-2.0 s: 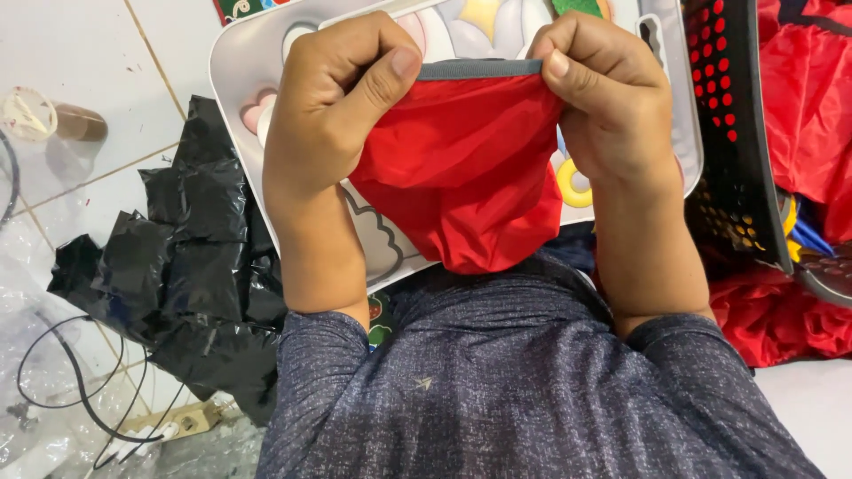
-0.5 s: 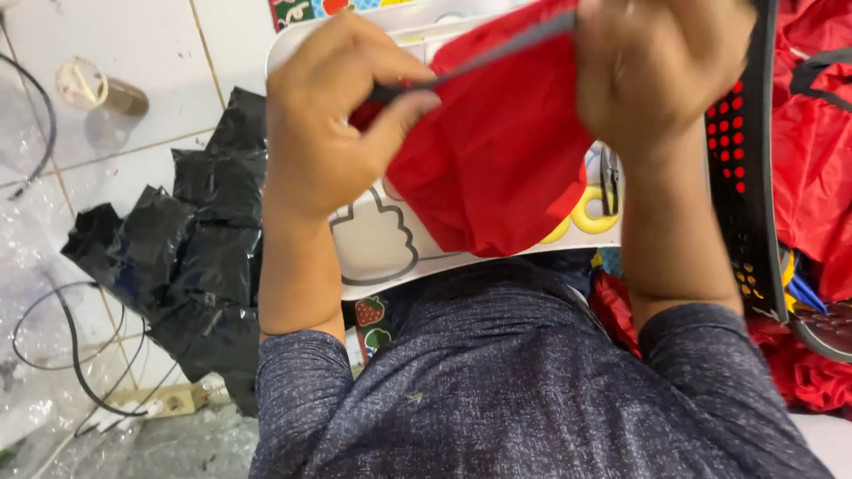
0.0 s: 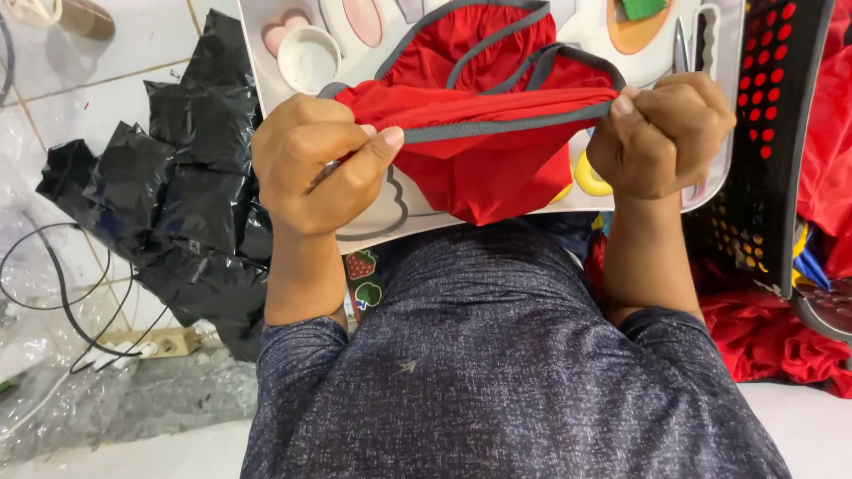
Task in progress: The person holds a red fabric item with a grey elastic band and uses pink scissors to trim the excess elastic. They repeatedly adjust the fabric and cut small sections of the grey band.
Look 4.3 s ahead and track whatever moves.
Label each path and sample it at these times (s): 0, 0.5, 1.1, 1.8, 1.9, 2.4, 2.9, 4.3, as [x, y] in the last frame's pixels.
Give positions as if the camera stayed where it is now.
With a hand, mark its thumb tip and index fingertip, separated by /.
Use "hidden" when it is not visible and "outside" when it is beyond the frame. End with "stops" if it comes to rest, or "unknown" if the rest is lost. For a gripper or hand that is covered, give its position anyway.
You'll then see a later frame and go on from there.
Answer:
red fabric item with grey elastic trim: [479, 113] [478, 112] [478, 116] [474, 117] [473, 115] [466, 112] [463, 114] [452, 121]
left hand: [396, 106]/[390, 148] [403, 110]/[398, 125] [433, 135]/[428, 157] [395, 114]/[386, 149] [392, 116]/[387, 149] [367, 104]/[359, 145] [372, 108]/[371, 148] [420, 154]/[393, 164]
right hand: [634, 79]/[620, 111] [619, 100]/[609, 124] [555, 107]/[546, 108] [553, 87]/[556, 105] [556, 88]/[558, 105] [596, 85]/[593, 102] [571, 103]/[570, 114] [511, 114]/[511, 129]

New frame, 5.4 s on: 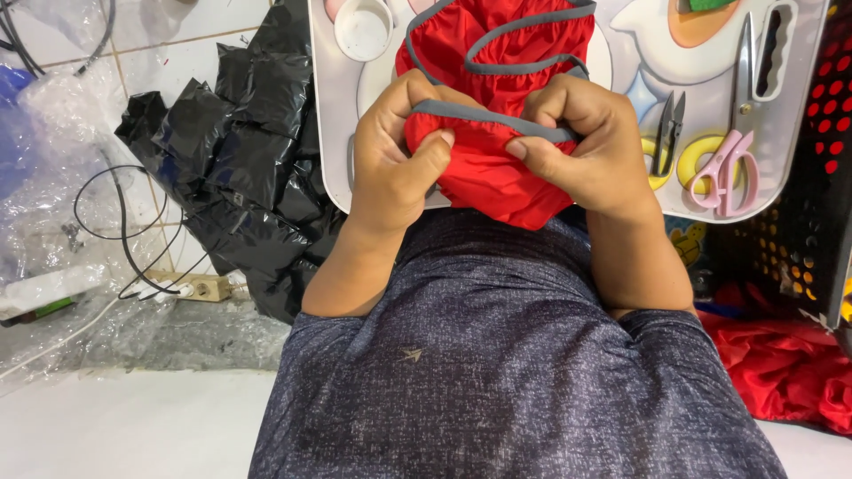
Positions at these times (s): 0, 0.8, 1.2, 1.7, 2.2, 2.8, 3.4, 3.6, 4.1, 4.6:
red fabric item with grey elastic trim: [495, 113] [499, 111] [514, 99] [513, 117] [503, 112] [496, 129] [496, 133] [491, 139] [479, 135] [473, 136]
left hand: [448, 144]/[438, 138] [475, 130]/[437, 127] [490, 142]/[498, 126] [495, 145]/[484, 172] [499, 151]/[500, 138] [462, 152]/[450, 174] [421, 149]/[418, 160] [398, 154]/[397, 164] [433, 136]/[442, 142] [452, 135]/[456, 136]
right hand: [513, 152]/[550, 144] [498, 141]/[532, 133] [536, 131]/[545, 127] [557, 146]/[563, 174] [566, 134]/[576, 136] [574, 151]/[577, 178] [639, 105]/[628, 120] [646, 105]/[631, 123] [593, 84]/[590, 86] [516, 126]/[518, 122]

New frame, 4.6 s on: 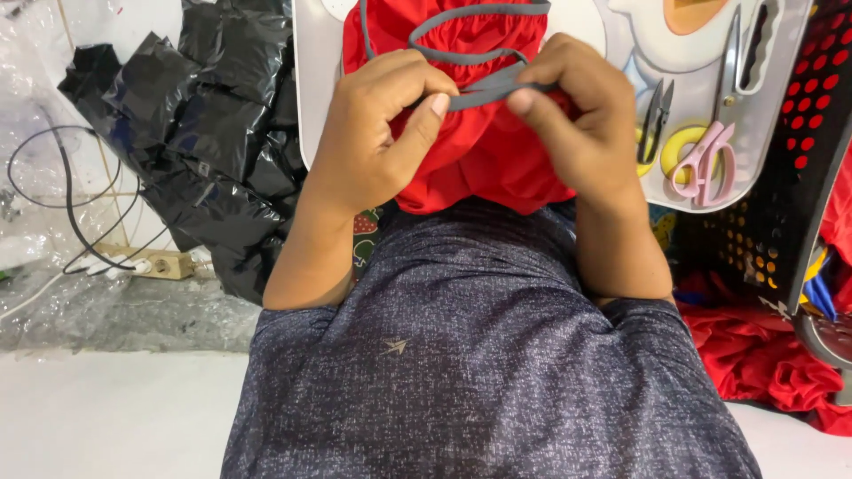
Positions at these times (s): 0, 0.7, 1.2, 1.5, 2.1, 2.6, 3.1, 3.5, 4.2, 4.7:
red fabric item with grey elastic trim: [469, 113] [466, 122] [465, 127] [464, 127] [467, 133] [461, 137] [465, 140] [494, 130] [470, 141] [477, 140]
pink-handled scissors: [724, 113] [724, 113] [724, 113] [724, 113] [724, 113] [724, 113] [724, 113] [724, 113] [735, 90] [742, 103]
left hand: [448, 109]/[452, 111] [411, 122]/[406, 120] [401, 142]/[416, 114] [441, 133]/[452, 112] [450, 158]/[446, 96] [434, 128]/[434, 111] [435, 126]/[429, 115] [469, 90]/[461, 78] [462, 96]/[460, 88] [475, 95]/[476, 93]
right hand: [512, 104]/[514, 100] [601, 75]/[599, 79] [607, 60]/[606, 66] [553, 73]/[558, 49] [529, 98]/[537, 96] [556, 95]/[566, 95] [566, 101]/[571, 98] [508, 104]/[506, 105] [729, 123]/[765, 126] [706, 163]/[738, 161]

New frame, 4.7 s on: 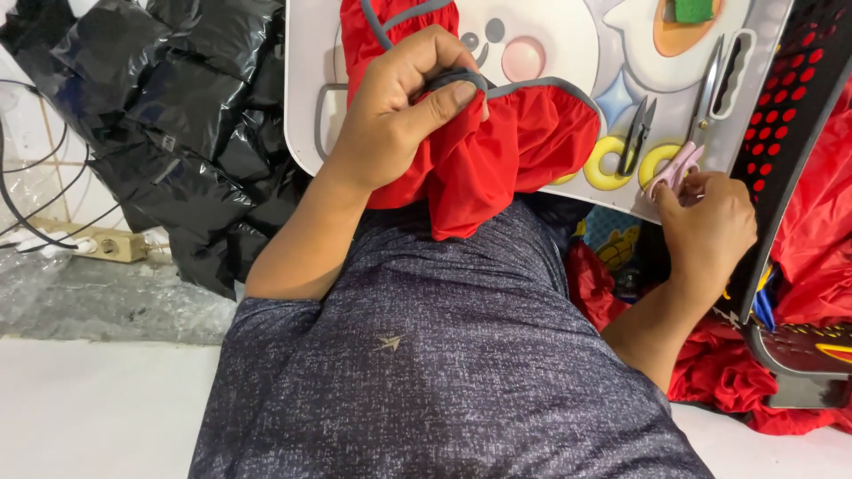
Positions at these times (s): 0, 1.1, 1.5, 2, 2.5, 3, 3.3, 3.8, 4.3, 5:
red fabric item with grey elastic trim: [469, 137] [467, 144] [468, 148] [468, 148] [465, 148] [474, 149] stops
pink-handled scissors: [698, 133] [584, 165] [557, 159] [555, 156] [555, 159] [562, 160] [556, 173] [538, 174] [540, 167] [543, 166]
left hand: [471, 91]/[472, 89] [492, 103]/[499, 98] [494, 115]/[505, 108] [490, 113]/[505, 105] [481, 116]/[497, 104] [487, 122]/[497, 112] [487, 121]/[495, 114] [487, 123]/[493, 118] [482, 125]/[488, 111] [476, 124]/[485, 115]
right hand: [663, 186]/[690, 186] [542, 233]/[585, 172] [526, 230]/[567, 186] [525, 227]/[567, 187] [528, 226]/[572, 190] [539, 216]/[575, 191] [526, 238]/[567, 199] [516, 240]/[557, 199] [521, 224]/[559, 197] [529, 220]/[565, 194]

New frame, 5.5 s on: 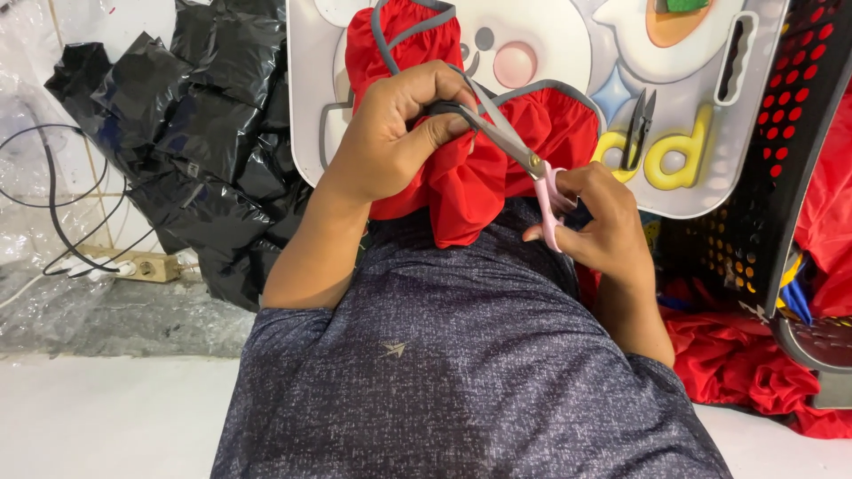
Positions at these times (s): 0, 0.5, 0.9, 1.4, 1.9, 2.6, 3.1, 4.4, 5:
red fabric item with grey elastic trim: [463, 156] [467, 148] [485, 120] [500, 106] [478, 89] [484, 91] [500, 96] [556, 94] [569, 85]
pink-handled scissors: [537, 164] [716, 112] [774, 104] [718, 119] [709, 139] [717, 143] [725, 148] stops
left hand: [466, 123]/[470, 118] [464, 117]/[468, 108] [450, 57]/[454, 35] [520, 47]/[526, 19] [479, 16]/outside [523, 33]/outside [538, 16]/outside [589, 21]/outside [573, 61]/[647, 11]
right hand: [523, 234]/[560, 191] [644, 160]/[688, 147] [721, 158]/[757, 152] [682, 174]/[717, 174] [683, 200]/[706, 193] [548, 53]/outside [566, 22]/outside [586, 38]/[635, 50] [614, 27]/[620, 60]

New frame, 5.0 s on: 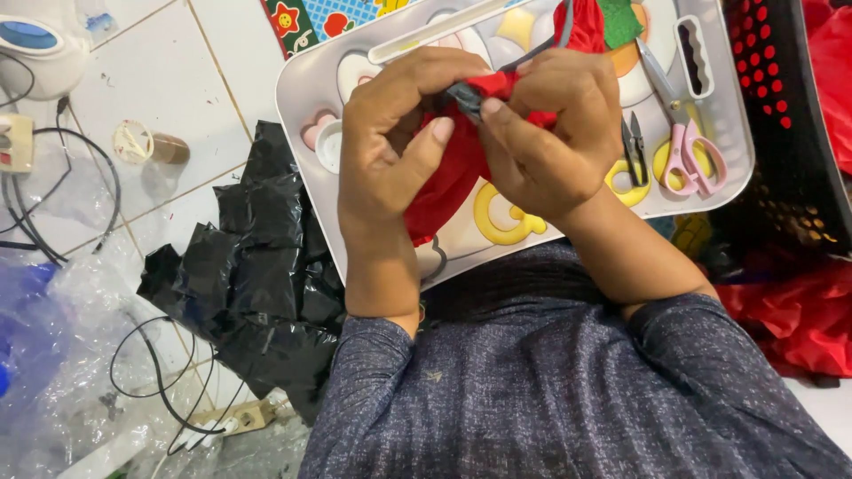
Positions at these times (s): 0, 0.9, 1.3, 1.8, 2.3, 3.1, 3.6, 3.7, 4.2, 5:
red fabric item with grey elastic trim: [463, 146] [469, 149] [449, 152] [422, 156] [407, 150] [413, 153] [428, 151] [429, 152] stops
pink-handled scissors: [676, 114] [676, 114] [674, 115] [677, 111] [678, 114] [819, 80] [576, 133] [569, 135] [551, 135] [578, 137]
left hand: [452, 133]/[480, 83] [445, 70]/[437, 50] [416, 69]/[410, 58] [386, 72]/[384, 63] [396, 71]/[390, 46] [412, 74]/[415, 65] [451, 88]/[447, 82] [456, 90]/[451, 87] [468, 95]/[461, 90] [462, 92]/[457, 84]
right hand: [482, 94]/[493, 115] [509, 115]/[516, 89] [690, 150]/[719, 126] [675, 167]/[721, 157] [684, 183]/[714, 171] [759, 169]/[771, 139] [555, 221]/[579, 171] [549, 227]/[579, 178] [542, 219]/[582, 178] [553, 221]/[588, 184]

